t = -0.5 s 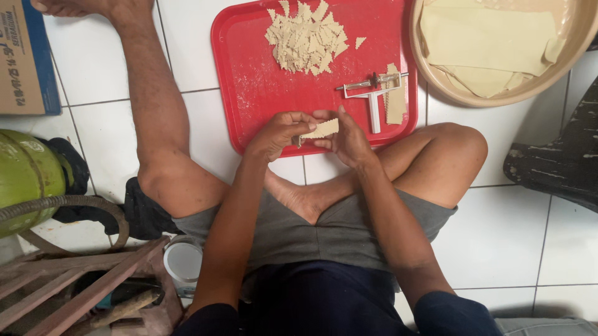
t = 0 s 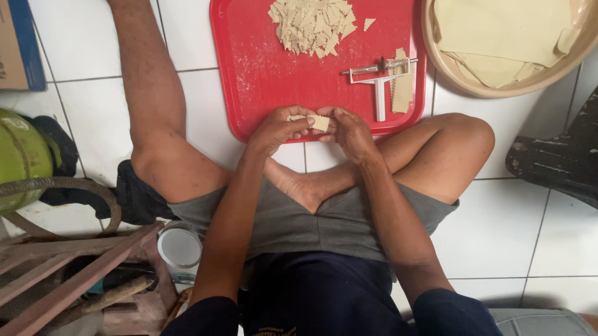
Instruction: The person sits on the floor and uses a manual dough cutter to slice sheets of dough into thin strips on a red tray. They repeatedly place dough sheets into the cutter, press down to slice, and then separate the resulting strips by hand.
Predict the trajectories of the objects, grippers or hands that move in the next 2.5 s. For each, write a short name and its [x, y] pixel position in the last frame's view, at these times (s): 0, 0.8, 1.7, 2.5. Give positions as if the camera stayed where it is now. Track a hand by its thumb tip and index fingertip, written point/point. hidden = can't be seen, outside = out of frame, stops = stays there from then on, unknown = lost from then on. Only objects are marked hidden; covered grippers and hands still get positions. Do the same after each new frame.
serrated dough strip: [313, 122] [307, 115] [298, 80] [298, 86]
left hand: [313, 123]/[313, 117] [317, 121]/[315, 109] [305, 76]/[306, 77] [299, 88]/[303, 74]
right hand: [336, 110]/[318, 110] [331, 119]/[320, 103] [339, 33]/[332, 37] [331, 58]/[339, 34]

